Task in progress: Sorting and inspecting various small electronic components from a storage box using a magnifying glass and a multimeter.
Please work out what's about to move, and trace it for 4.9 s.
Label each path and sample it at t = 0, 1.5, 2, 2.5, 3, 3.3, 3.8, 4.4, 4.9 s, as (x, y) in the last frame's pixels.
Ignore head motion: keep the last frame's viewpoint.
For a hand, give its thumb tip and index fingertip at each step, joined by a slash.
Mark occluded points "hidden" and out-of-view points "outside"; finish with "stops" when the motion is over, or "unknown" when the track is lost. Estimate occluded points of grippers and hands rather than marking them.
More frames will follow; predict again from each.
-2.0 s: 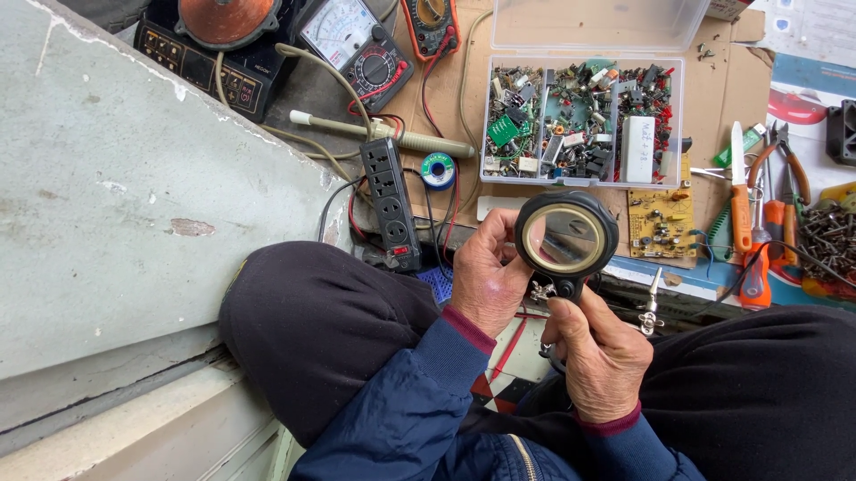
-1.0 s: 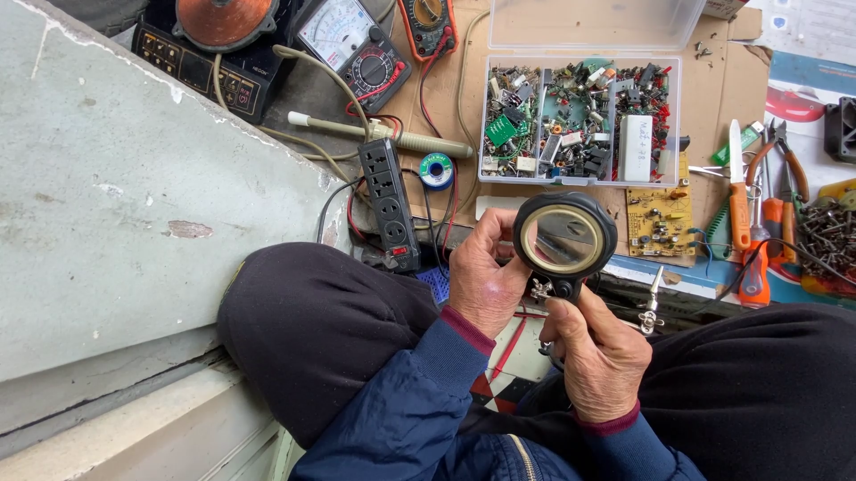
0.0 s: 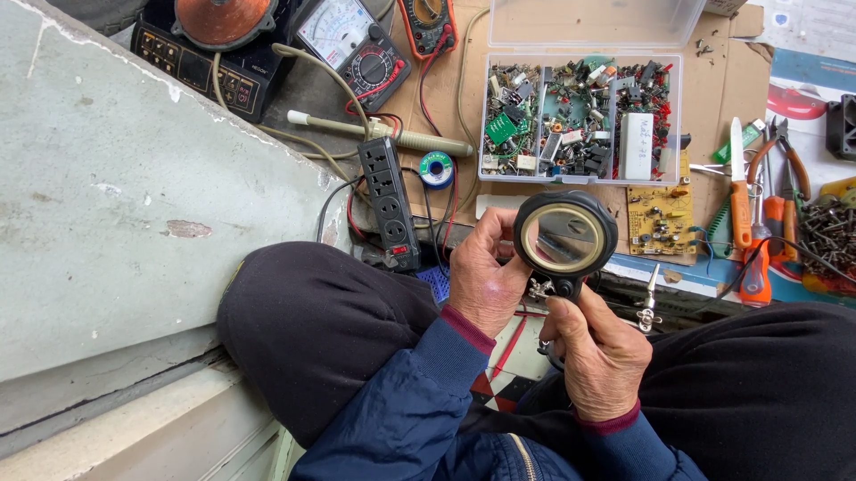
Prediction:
black magnifying glass with clip stand: (564, 237) (645, 216) outside outside outside outside outside stops
left hand: (547, 246)/(532, 231) (572, 228)/(570, 225) (605, 214)/(604, 222) (603, 214)/(602, 216) (593, 208)/(583, 197) (590, 210)/(585, 197) (590, 207)/(584, 202) (593, 211)/(582, 210) (602, 205)/(590, 212)
right hand: (557, 306)/(563, 276) (630, 292)/(618, 275) outside outside outside outside outside outside outside

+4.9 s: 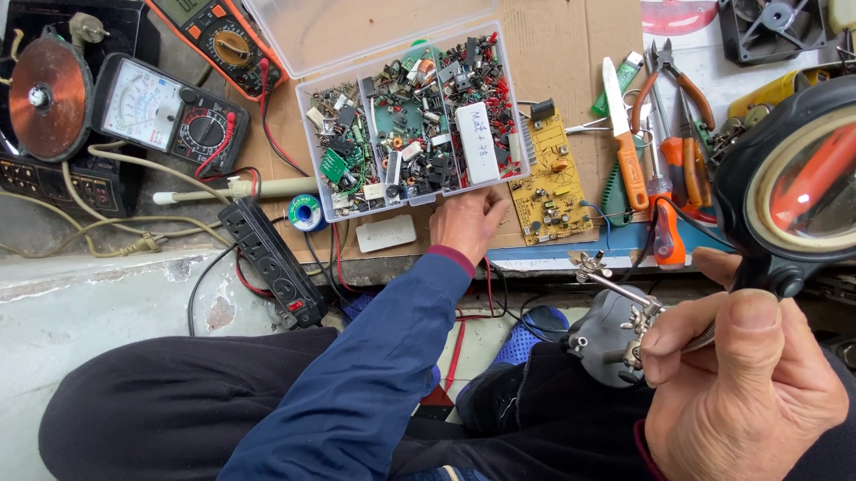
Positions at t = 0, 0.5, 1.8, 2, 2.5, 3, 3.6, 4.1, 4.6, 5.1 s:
black magnifying glass with clip stand: (811, 184) (819, 181) (828, 178) (811, 180) (611, 257) (394, 327) (350, 323) stops
tiny diode with thin wire leads: hidden hidden hidden (472, 235) (389, 315) (336, 310) (356, 322) stops
left hand: (502, 203)/(493, 212) (509, 198)/(501, 209) (498, 217)/(498, 215) (472, 240)/(467, 230) (369, 331)/(381, 310) (316, 326)/(337, 304) (320, 326)/(341, 302) (319, 318)/(344, 297) (321, 329)/(351, 291) (322, 326)/(341, 290)
right hand: (760, 295)/(709, 273) (766, 295)/(714, 265) (765, 295)/(712, 254) (751, 299)/(695, 265) (576, 395)/(544, 341) (411, 419)/(399, 379) (369, 401)/(363, 374) (364, 397)/(362, 373) (367, 393)/(363, 363) (368, 395)/(365, 363)

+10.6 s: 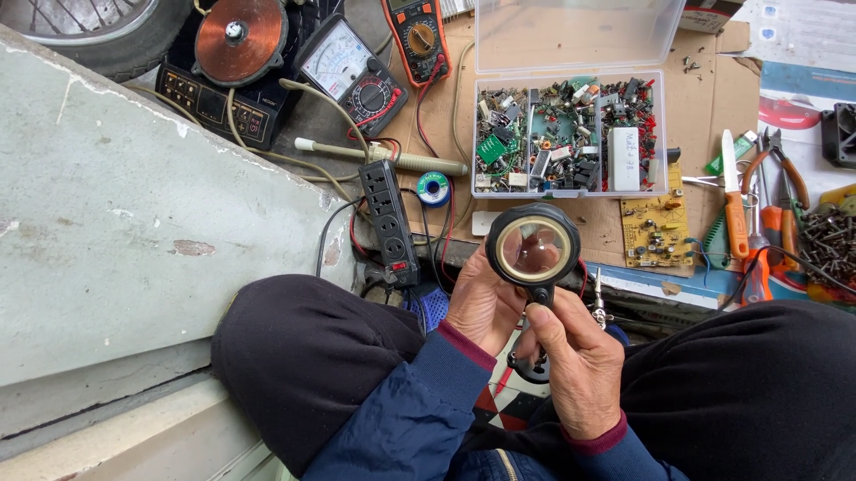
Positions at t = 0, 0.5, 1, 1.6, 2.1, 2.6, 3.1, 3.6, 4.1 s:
black magnifying glass with clip stand: (532, 247) (533, 248) (528, 250) (533, 250) (532, 253) (532, 256) (531, 254) (532, 253) (667, 235)
tiny diode with thin wire leads: (531, 249) (532, 250) (529, 252) (533, 250) (531, 253) (532, 265) (531, 265) (533, 264) (402, 192)
left hand: (509, 247)/(523, 230) (504, 256)/(520, 232) (504, 252)/(514, 235) (506, 257)/(518, 231) (511, 254)/(513, 234) (505, 248)/(508, 234) (506, 247)/(509, 236) (499, 246)/(504, 237) (387, 201)/(394, 194)
right hand: (535, 314)/(527, 289) (536, 316)/(527, 290) (533, 315)/(525, 290) (535, 317)/(527, 291) (531, 323)/(527, 292) (529, 325)/(528, 293) (529, 326)/(526, 293) (529, 322)/(526, 291) (625, 292)/(624, 276)

